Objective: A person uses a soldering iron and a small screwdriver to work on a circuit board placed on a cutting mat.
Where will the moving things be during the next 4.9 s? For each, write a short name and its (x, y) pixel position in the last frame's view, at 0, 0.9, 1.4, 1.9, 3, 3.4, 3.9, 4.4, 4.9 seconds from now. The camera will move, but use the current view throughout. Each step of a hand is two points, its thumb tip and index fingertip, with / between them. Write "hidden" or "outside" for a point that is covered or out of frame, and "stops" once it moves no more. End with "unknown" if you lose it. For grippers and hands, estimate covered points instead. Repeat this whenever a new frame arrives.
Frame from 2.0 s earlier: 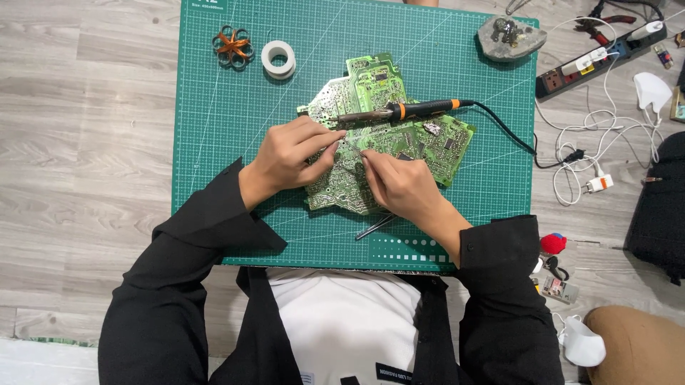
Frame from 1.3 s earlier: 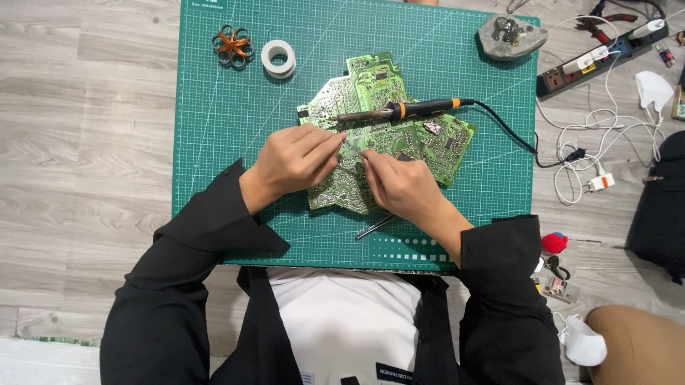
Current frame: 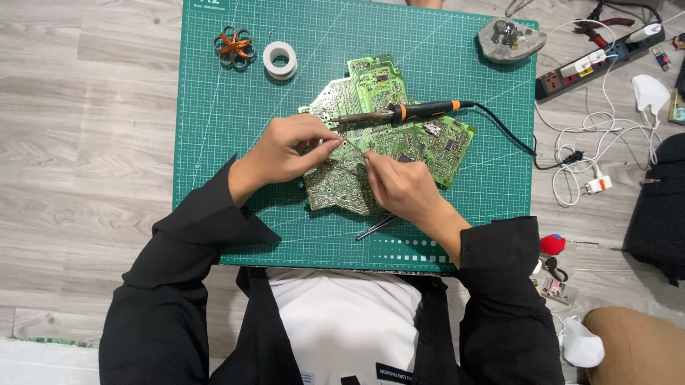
thin metal tool (small screwdriver): (355, 148) (355, 151) (355, 153) (354, 156) (355, 162) stops
left hand: (334, 141)/(341, 142) (334, 144)/(342, 143) (336, 149)/(343, 147) (336, 153)/(340, 152) (337, 161)/(336, 153) (336, 157)/(340, 158) stops
right hand: (372, 161)/(366, 153) (368, 158)/(357, 167) (370, 156)/(360, 165) (368, 159)/(356, 165) (370, 165)/(363, 162) (372, 164)/(364, 159) (371, 162)/(362, 163) (372, 163)/(363, 164) (373, 167)/(362, 176)

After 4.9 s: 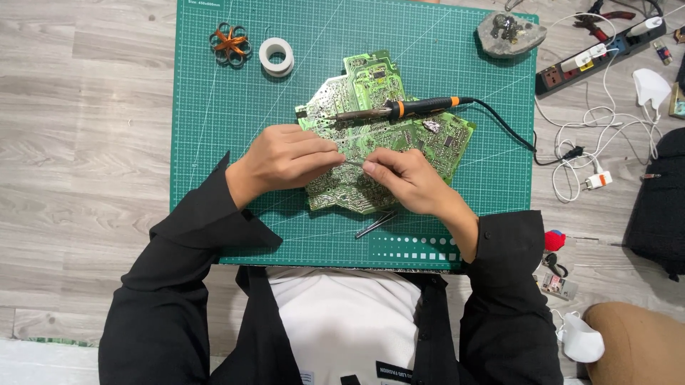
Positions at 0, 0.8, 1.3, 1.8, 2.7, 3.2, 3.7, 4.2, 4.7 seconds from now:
right hand: (371, 166)/(360, 175) (373, 167)/(369, 186) (374, 166)/(367, 183) (372, 165)/(368, 183) (374, 166)/(372, 184) (374, 163)/(370, 181) (377, 163)/(369, 178) (375, 164)/(370, 173) (378, 163)/(377, 153)

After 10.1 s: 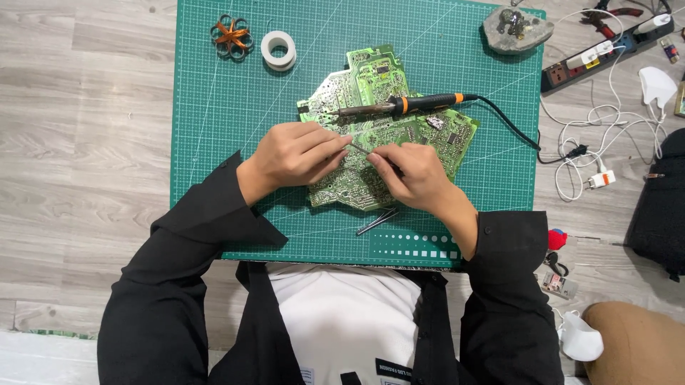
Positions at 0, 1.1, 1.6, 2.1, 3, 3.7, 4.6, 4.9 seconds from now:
left hand: (344, 148)/(347, 141) (352, 148)/(359, 125) (353, 147)/(357, 120) (351, 145)/(354, 113) (353, 148)/(354, 113) (355, 148)/(351, 106) (350, 151)/(351, 117) (352, 150)/(354, 115)
right hand: (375, 155)/(370, 157) (371, 157)/(361, 167) (366, 159)/(359, 155) (363, 157)/(360, 150) (363, 157)/(359, 161) (365, 158)/(359, 161) (366, 151)/(356, 167) (366, 150)/(358, 170)

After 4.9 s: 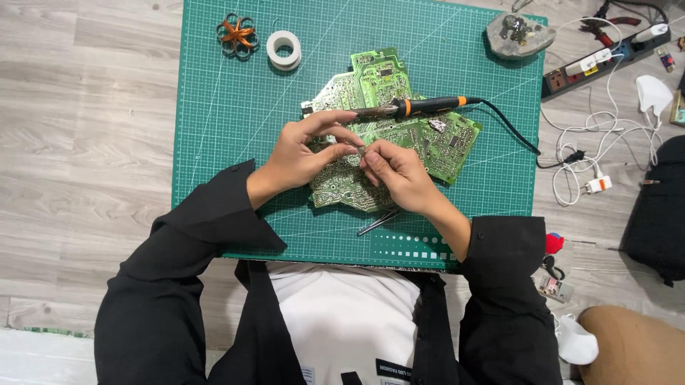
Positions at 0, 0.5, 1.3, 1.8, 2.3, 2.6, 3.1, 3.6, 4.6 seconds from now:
left hand: (355, 151)/(358, 116) (354, 147)/(352, 113) (357, 144)/(351, 109) (349, 139)/(347, 135) (344, 138)/(347, 136) (343, 136)/(346, 134) (345, 138)/(345, 136) (342, 135)/(350, 132) (342, 144)/(349, 141)
right hand: (369, 151)/(360, 171) (369, 153)/(358, 159) (360, 154)/(357, 147) (364, 152)/(361, 145) (364, 152)/(361, 143) (363, 151)/(359, 146) (366, 149)/(358, 152) stops

